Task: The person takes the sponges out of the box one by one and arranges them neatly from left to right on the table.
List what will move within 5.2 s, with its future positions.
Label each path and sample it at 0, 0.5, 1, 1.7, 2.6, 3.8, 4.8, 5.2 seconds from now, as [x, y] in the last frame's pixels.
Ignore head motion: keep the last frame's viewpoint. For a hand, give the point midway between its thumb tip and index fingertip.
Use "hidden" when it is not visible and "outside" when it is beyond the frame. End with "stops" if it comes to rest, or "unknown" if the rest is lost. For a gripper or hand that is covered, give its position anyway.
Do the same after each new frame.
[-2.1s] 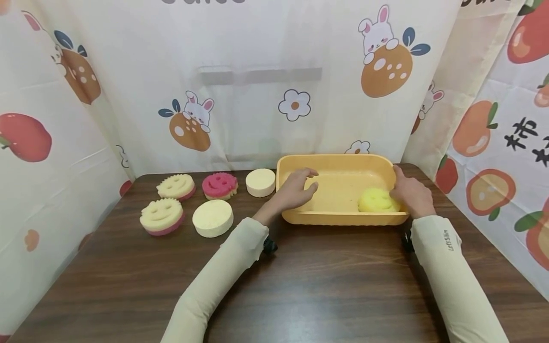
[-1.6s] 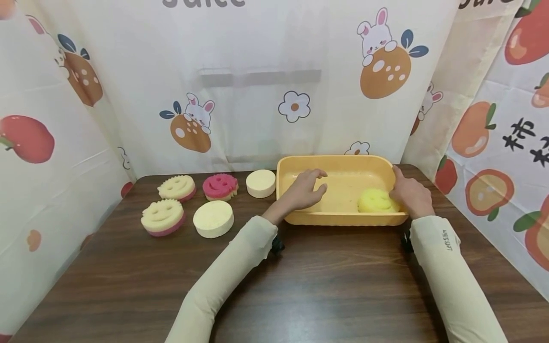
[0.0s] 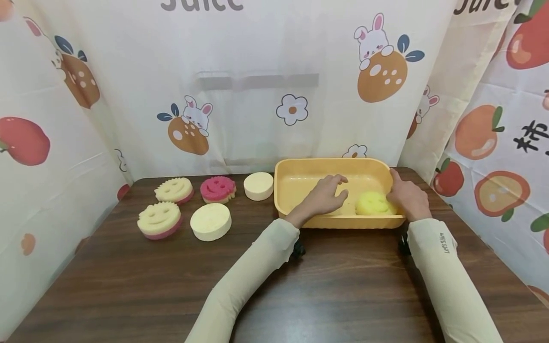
left hand: [350, 186] [354, 188] [360, 189] [367, 188] [375, 190] [376, 195] stops

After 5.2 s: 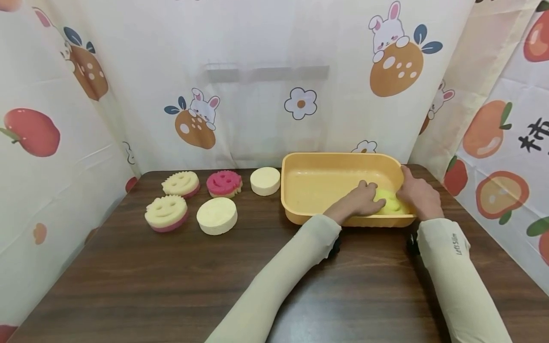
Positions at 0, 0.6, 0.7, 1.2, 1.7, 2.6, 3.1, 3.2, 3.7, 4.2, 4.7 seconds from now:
bright yellow smiley sponge: [383, 202] [383, 202] [383, 202] [382, 202] [382, 202] [380, 201] [380, 199] [380, 198] [381, 196] [372, 196] [363, 195]
left hand: [385, 193] [383, 194] [384, 195] [383, 195] [382, 194] [379, 192] [376, 188] [375, 186] [375, 184] [366, 183] [359, 182]

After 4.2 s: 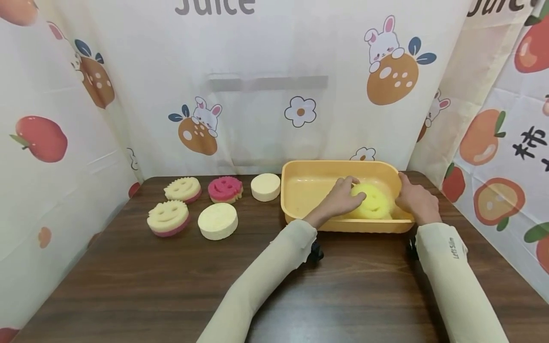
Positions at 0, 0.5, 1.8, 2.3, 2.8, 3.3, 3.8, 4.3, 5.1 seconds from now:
bright yellow smiley sponge: [370, 201] [361, 200] [326, 194] [313, 189] [297, 183] [284, 185] [272, 190] [264, 192] [261, 203]
left hand: [364, 188] [357, 187] [324, 175] [310, 170] [291, 165] [278, 168] [267, 173] [258, 176] [255, 187]

